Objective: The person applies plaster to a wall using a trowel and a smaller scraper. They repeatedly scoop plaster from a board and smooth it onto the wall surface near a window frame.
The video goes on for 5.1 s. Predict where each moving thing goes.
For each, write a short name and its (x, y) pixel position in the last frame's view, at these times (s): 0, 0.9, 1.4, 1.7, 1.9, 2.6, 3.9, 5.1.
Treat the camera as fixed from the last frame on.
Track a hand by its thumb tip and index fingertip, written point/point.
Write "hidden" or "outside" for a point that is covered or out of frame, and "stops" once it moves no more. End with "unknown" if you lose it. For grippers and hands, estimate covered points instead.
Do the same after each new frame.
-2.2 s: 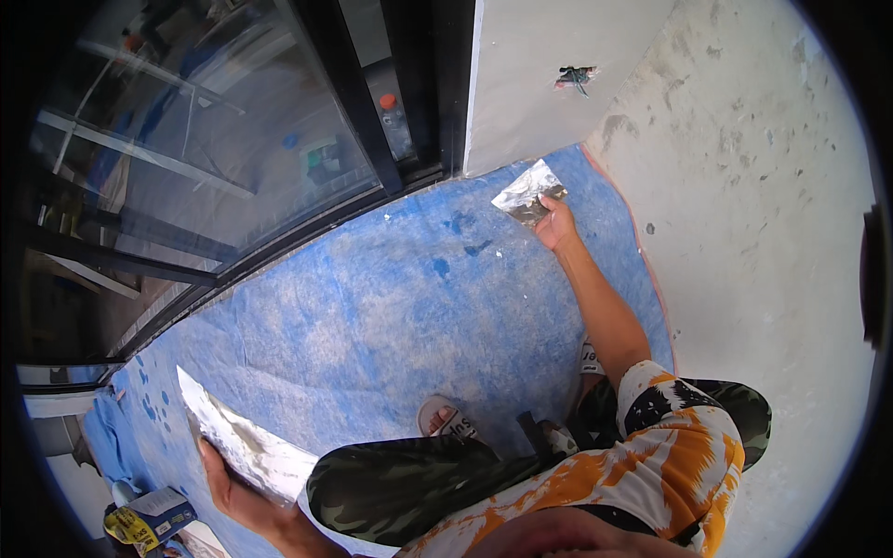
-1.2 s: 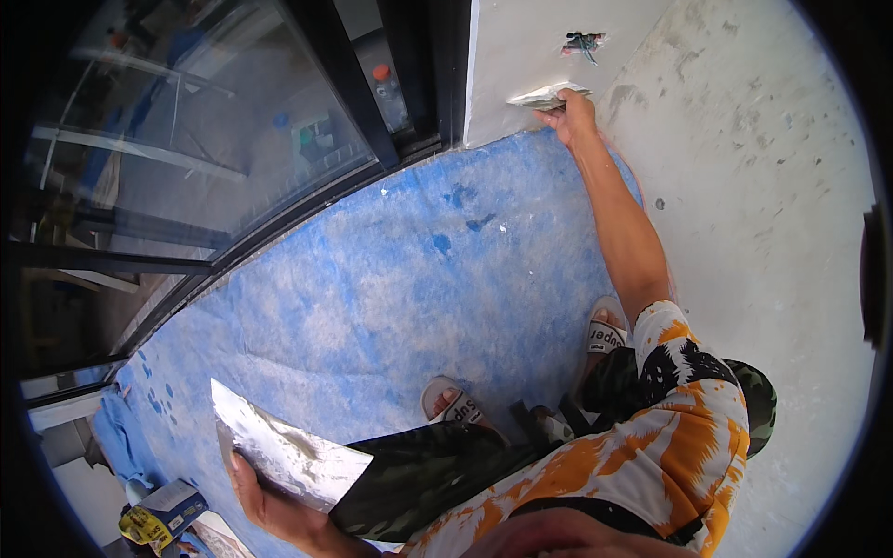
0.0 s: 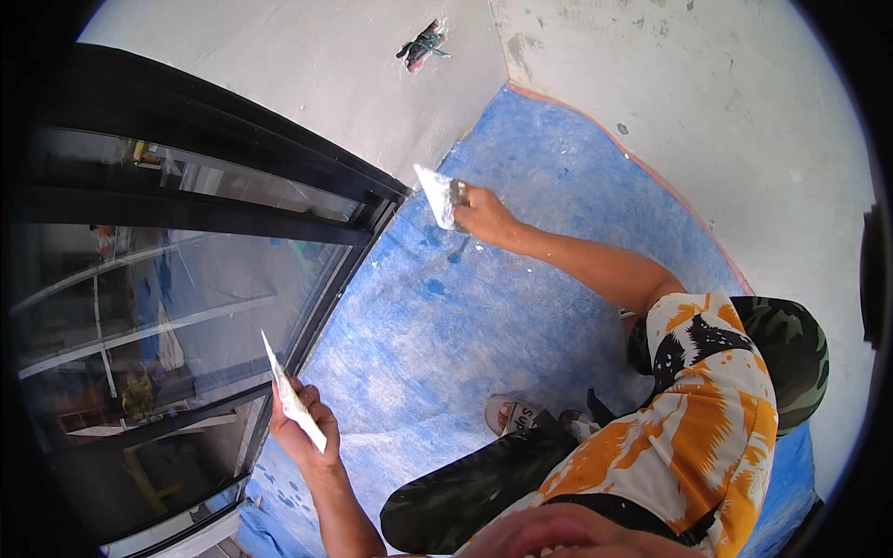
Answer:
wide metal plastering scraper: (293, 398) (351, 463) (359, 465) (371, 470) (362, 441) (330, 449) (335, 454) (326, 410)
smaller metal plastering scraper: (441, 197) (459, 155) (471, 143) (445, 152) (434, 99) (464, 161) (455, 110) (330, 373)
left hand: (277, 388)/(286, 368) (317, 449)/(333, 430) (324, 448)/(339, 434) (324, 451)/(337, 431) (313, 431)/(325, 404) (291, 444)/(300, 425) (303, 447)/(309, 425) (301, 407)/(309, 389)
right hand: (462, 210)/(444, 200) (457, 149)/(453, 141) (471, 137)/(467, 126) (451, 135)/(448, 130) (441, 99)/(433, 95) (467, 156)/(463, 154) (443, 104)/(452, 96) (380, 362)/(332, 361)

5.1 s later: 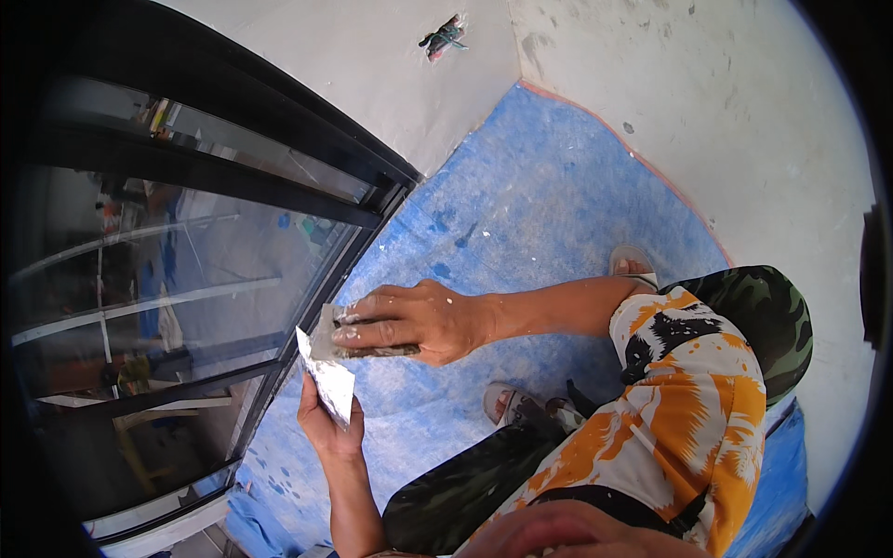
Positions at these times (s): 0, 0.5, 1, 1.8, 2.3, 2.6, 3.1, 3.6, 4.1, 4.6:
wide metal plastering scraper: (328, 381) (276, 415) (285, 415) (247, 410) (288, 460) (298, 491) (328, 517) (384, 494) (518, 507) (641, 490)
smaller metal plastering scraper: (339, 335) (459, 174) (401, 141) (348, 345) (244, 446) (292, 490) (298, 420) (366, 476) (495, 488) (636, 490)
left hand: (303, 377)/(313, 359) (247, 410)/(261, 401) (251, 416)/(260, 397) (277, 444)/(252, 401) (291, 390)/(296, 367) (281, 429)/(280, 409) (331, 490)/(319, 471) (399, 490)/(382, 468) (528, 513)/(524, 507) (672, 467)/(673, 466)
right hand: (388, 329)/(343, 319) (458, 170)/(453, 165) (404, 178)/(412, 144) (388, 298)/(369, 306) (342, 315)/(291, 295) (338, 385)/(302, 406) (299, 348)/(298, 346) (383, 441)/(384, 432) (436, 413)/(443, 402) (428, 328)/(433, 324)

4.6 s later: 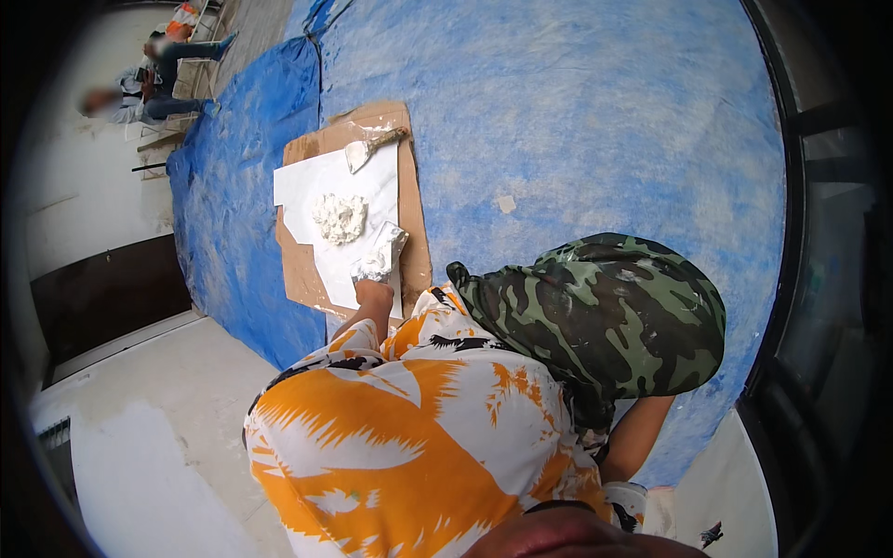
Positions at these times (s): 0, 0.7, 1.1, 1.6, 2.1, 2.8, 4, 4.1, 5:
left hand: (381, 298)/(380, 295) (568, 350)/(536, 227) (435, 391)/(367, 295) unknown
right hand: (700, 303)/(693, 287) (726, 342)/(720, 351) (637, 492)/(633, 494) (864, 320)/(859, 332) unknown

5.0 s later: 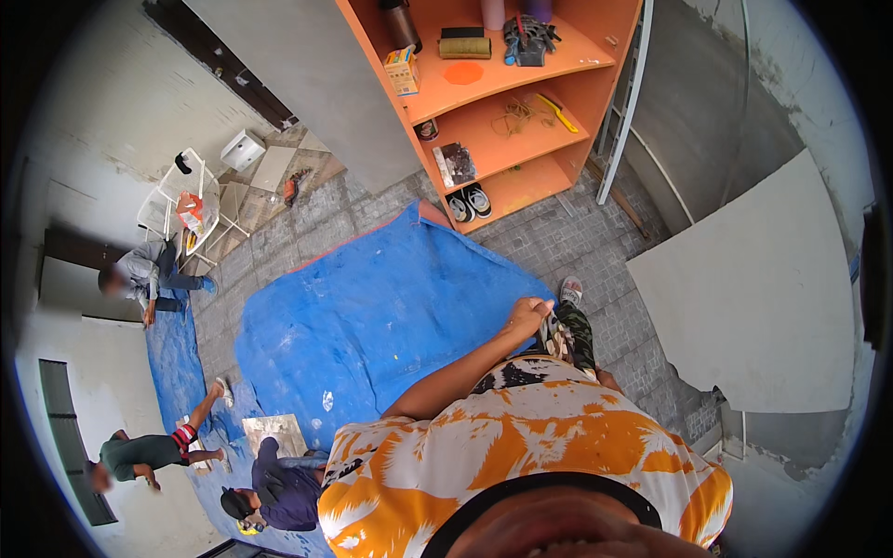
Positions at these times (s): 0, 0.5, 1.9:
steel thermos bottle with black ends: (399, 24) (399, 24) (464, 14)
left hand: (551, 305)/(550, 316) (473, 213)/(474, 210) (496, 152)/(469, 160)
right hand: (601, 360)/(597, 371) (541, 91)/(545, 102) (460, 21)/(458, 7)

